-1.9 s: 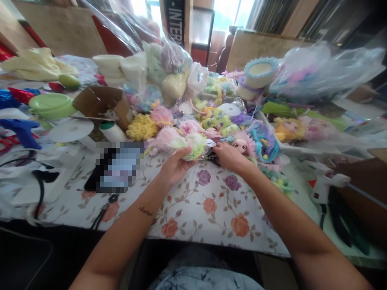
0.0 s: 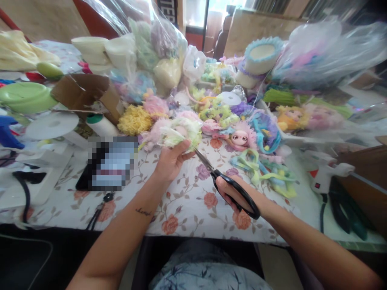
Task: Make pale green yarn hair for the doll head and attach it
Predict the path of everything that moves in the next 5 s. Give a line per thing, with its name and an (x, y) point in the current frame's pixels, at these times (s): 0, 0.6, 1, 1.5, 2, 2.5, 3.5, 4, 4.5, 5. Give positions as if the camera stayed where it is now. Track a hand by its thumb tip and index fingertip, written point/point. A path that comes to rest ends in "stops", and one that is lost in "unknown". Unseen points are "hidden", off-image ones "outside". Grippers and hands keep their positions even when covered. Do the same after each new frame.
doll head with pale green yarn hair: (184, 132) (184, 131) (185, 131) (185, 131) (185, 131) (185, 131) (186, 131) (188, 132) (191, 137) (193, 142)
left hand: (190, 141)/(185, 130) (191, 140)/(185, 130) (191, 140)/(187, 132) (191, 140)/(187, 131) (190, 140)/(186, 131) (190, 140)/(185, 129) (190, 139)/(189, 130) (190, 139)/(189, 134) (192, 140)/(192, 141) (193, 144)/(193, 145)
right hand: (212, 180)/(230, 203) (210, 179)/(228, 194) (209, 182)/(228, 196) (209, 184)/(228, 198) (211, 182)/(226, 200) (211, 185)/(231, 195) (210, 184)/(229, 192) (210, 184)/(229, 192) (211, 180)/(231, 195) (211, 188)/(230, 193)

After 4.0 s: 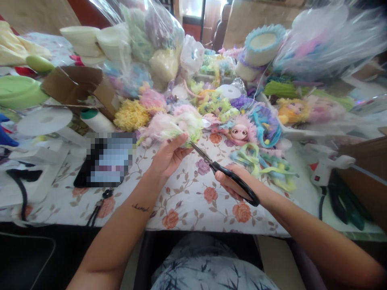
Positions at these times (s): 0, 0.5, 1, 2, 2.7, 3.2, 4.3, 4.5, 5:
doll head with pale green yarn hair: (186, 126) (189, 131) (192, 136) (211, 143) (224, 155) (224, 161) (222, 156) (225, 155) (230, 154)
black-handled scissors: (225, 173) (226, 174) (226, 176) (263, 148) (255, 144) hidden (283, 141) (271, 179) (260, 203)
left hand: (189, 133)/(188, 128) (191, 134)/(191, 135) (192, 139)/(192, 139) (203, 147)/(209, 145) (217, 163)/(218, 170) (212, 161)/(217, 154) (215, 157)/(219, 157) (221, 156)/(225, 156) (228, 158)/(232, 158)
right hand: (209, 178)/(229, 186) (211, 174)/(231, 189) (211, 182)/(230, 187) (237, 164)/(255, 164) (228, 161)/(232, 147) unknown

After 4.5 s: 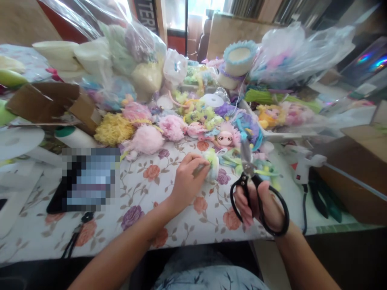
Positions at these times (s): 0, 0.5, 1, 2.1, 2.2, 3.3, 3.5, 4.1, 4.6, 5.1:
black-handled scissors: (253, 185) (246, 210) (243, 212) (241, 212) (239, 210) (237, 207) (237, 206) (238, 205) stops
right hand: (263, 178)/(245, 201) (243, 200)/(242, 229) (239, 199)/(239, 230) (238, 198)/(235, 228) (236, 199)/(234, 226) (231, 199)/(235, 225) (231, 199)/(237, 226) (234, 198)/(240, 226) stops

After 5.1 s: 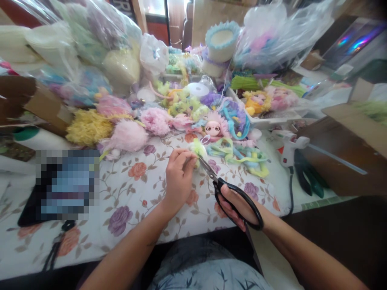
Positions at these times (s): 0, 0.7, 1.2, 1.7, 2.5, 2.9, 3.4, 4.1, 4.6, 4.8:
doll head with pale green yarn hair: (197, 151) (197, 151) (196, 151) (198, 152) (196, 152) (196, 152) (196, 152) (192, 160) stops
left hand: (194, 157)/(197, 158) (191, 155)/(193, 157) (193, 157)/(196, 159) (194, 159)/(198, 160) (190, 154)/(190, 156) (191, 155)/(192, 157) (191, 158)/(193, 159) (109, 131)/(105, 135) outside outside
right hand: (221, 185)/(230, 212) (220, 182)/(226, 209) (220, 181)/(227, 209) (220, 186)/(233, 213) (219, 184)/(224, 211) (219, 184)/(225, 211) (217, 186)/(223, 212) (216, 187)/(222, 214) (219, 188)/(225, 213) (222, 186)/(226, 214)

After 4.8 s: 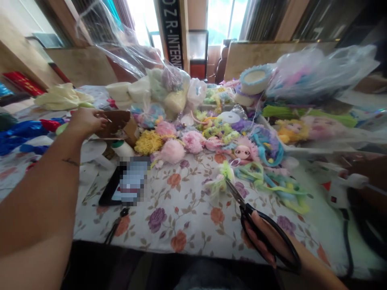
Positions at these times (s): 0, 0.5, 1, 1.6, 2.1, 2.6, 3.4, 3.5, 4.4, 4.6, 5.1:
doll head with pale green yarn hair: (223, 180) (223, 180) (227, 173) (217, 174) (228, 163) (227, 165) (246, 156) (239, 158) (240, 158) (240, 157) (226, 165)
black-handled scissors: (256, 222) (255, 219) (281, 222) (249, 190) (271, 191) stops
left hand: (106, 117)/(109, 117) (206, 191)/(211, 159) (222, 185)/(223, 164) (212, 174)/(203, 159) (218, 166)/(212, 151) (215, 169)/(212, 166) (219, 176)/(217, 185) (209, 163)/(205, 170) (213, 177)/(217, 179) (201, 164)/(199, 153) (214, 165)/(215, 171)
right hand: (252, 209)/(255, 240) (246, 208)/(253, 241) (263, 217)/(277, 240) (241, 186)/(245, 179) (228, 170)/(225, 159) (229, 169)/(232, 160) (247, 160)/(248, 156) (241, 163)/(242, 157) (243, 161)/(243, 159) (242, 161)/(241, 158) (229, 168)/(228, 161)

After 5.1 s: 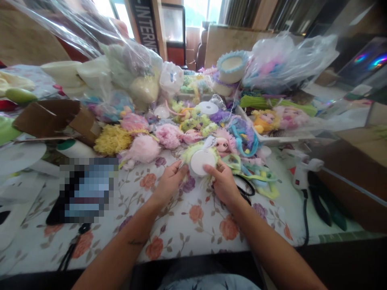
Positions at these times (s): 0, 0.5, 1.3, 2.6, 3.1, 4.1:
doll head with pale green yarn hair: (203, 161) (214, 155) (194, 161) (187, 170) (182, 170) (182, 170)
black-handled scissors: (242, 185) (242, 185) (242, 185) (242, 185) (242, 185) (226, 186)
left hand: (189, 163)/(192, 169) (196, 188)/(193, 196) (195, 168)/(191, 160) (185, 167)/(187, 170) (164, 183)/(163, 170) (197, 201)/(188, 197)
right hand: (205, 165)/(204, 156) (218, 156)/(216, 151) (198, 168)/(199, 157) (197, 165)/(192, 165) (194, 193)/(190, 190) (228, 192)/(233, 186)

